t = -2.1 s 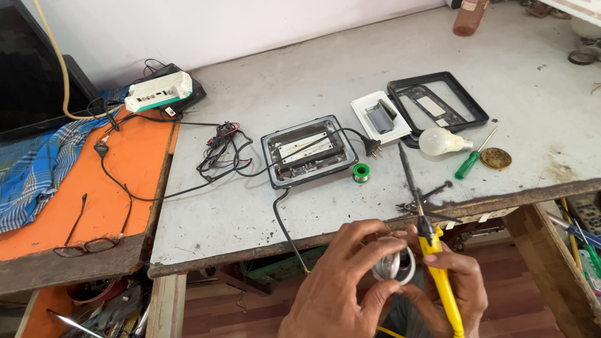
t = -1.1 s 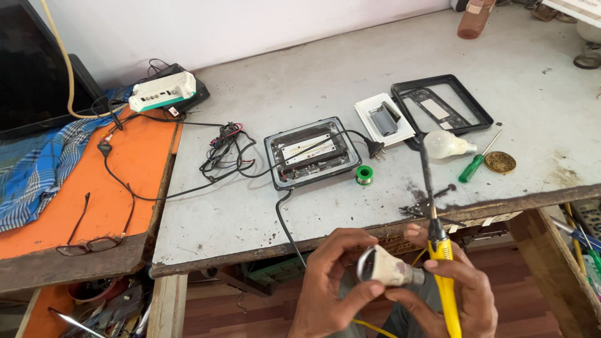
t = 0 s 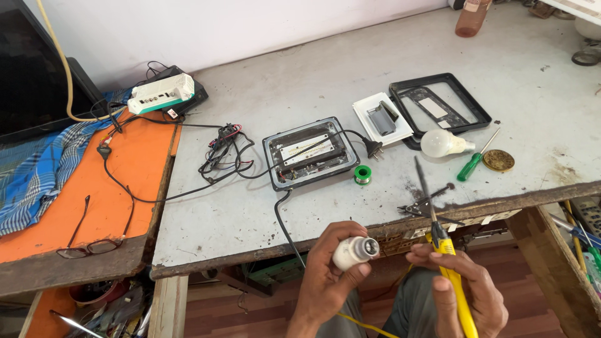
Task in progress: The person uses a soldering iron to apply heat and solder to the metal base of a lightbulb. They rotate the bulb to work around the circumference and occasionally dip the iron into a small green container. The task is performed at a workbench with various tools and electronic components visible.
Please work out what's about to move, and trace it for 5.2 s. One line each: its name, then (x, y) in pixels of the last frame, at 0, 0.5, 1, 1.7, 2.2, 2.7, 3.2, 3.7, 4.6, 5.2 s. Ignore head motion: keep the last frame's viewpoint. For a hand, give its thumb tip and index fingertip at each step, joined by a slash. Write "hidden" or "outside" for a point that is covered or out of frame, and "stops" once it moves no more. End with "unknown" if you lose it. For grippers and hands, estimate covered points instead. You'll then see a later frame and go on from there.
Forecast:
white LED bulb body without dome: (354, 252) (342, 219) (339, 206) (337, 201) (336, 201) (335, 183) stops
yellow soldering iron: (444, 249) (434, 274) (422, 264) (414, 260) (408, 262) (397, 241) (391, 242) stops
left hand: (372, 264)/(366, 235) (351, 232)/(350, 211) (349, 217)/(342, 196) (346, 214)/(344, 194) (345, 214)/(342, 192) (341, 197)/(340, 176) stops
right hand: (438, 272)/(440, 255) (455, 281)/(445, 266) (448, 267)/(429, 254) (436, 262)/(420, 251) (425, 266)/(413, 252) (406, 247)/(399, 232) (396, 249)/(394, 232) (391, 249)/(389, 231) stops

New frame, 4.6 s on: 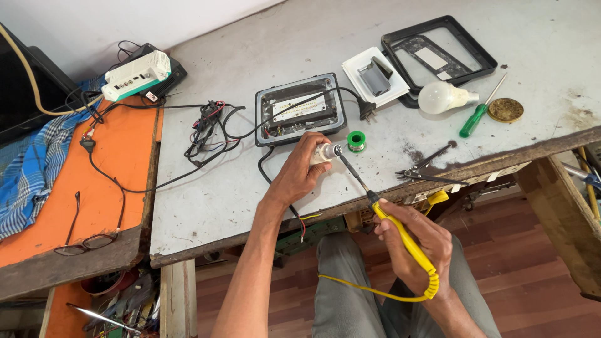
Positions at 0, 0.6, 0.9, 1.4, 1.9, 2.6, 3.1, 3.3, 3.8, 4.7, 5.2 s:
white LED bulb body without dome: (324, 153) (324, 154) (325, 154) (323, 157) (324, 156) (306, 142) (325, 150) (356, 169) (316, 180) (357, 162) (345, 165)
yellow soldering iron: (381, 210) (384, 214) (386, 214) (389, 218) (383, 218) (360, 250) (342, 270) hidden hidden (215, 252) (215, 252)
left hand: (332, 167)/(329, 144) (332, 167)/(328, 145) (332, 167)/(328, 145) (330, 172)/(328, 149) (332, 170)/(331, 148) (318, 149)/(309, 131) (318, 156)/(330, 136) (341, 173)/(359, 153) (298, 169)/(325, 164) (334, 149)/(363, 151) (327, 157)/(350, 153)
right hand: (385, 219)/(383, 200) (388, 222)/(386, 202) (387, 220)/(385, 201) (394, 228)/(391, 206) (385, 228)/(383, 207) (405, 255)/(407, 242) (338, 265)/(339, 254) (341, 240)/(344, 233) (382, 271)/(385, 269) unknown

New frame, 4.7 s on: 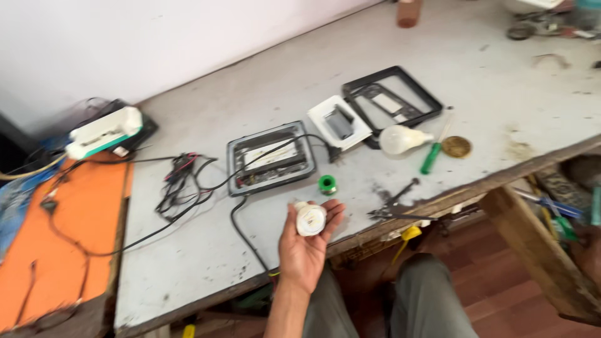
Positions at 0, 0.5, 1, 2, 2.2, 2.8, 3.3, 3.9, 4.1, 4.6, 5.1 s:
white LED bulb body without dome: (310, 218) (298, 223) (315, 232) (343, 246) (343, 245) (324, 229) (306, 218) (299, 212) (299, 212) (300, 211) (305, 216)
black wire cutters: (395, 208) (395, 208) (395, 208) (395, 208) (395, 208) (395, 208) (348, 221) (352, 203) (346, 177) (279, 198) (280, 204)
left hand: (287, 207)/(314, 207) (280, 218)/(302, 211) (300, 229)/(324, 216) (335, 235)/(355, 233) (330, 226)/(355, 244) (304, 208)/(332, 223) (278, 199)/(312, 208) (270, 197)/(307, 202) (269, 195)/(306, 202) (273, 189)/(306, 203) (284, 193)/(315, 211)

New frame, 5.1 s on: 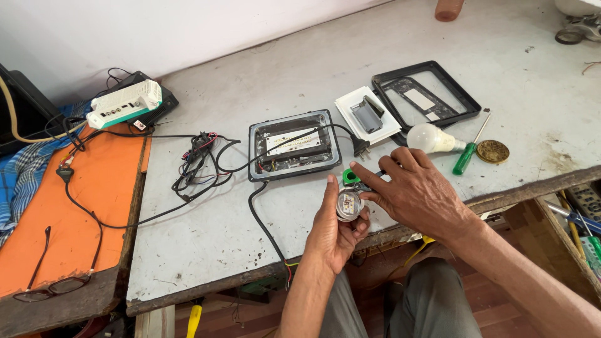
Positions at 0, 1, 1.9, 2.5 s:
black wire cutters: (368, 185) (376, 190) (379, 201) (385, 198)
left hand: (328, 178)/(358, 200) (345, 182)/(359, 203) (344, 185)/(357, 212) (334, 185)/(354, 205)
right hand: (362, 199)/(354, 163) (371, 204)/(360, 168) (374, 209)/(374, 184) (375, 204)/(371, 166)

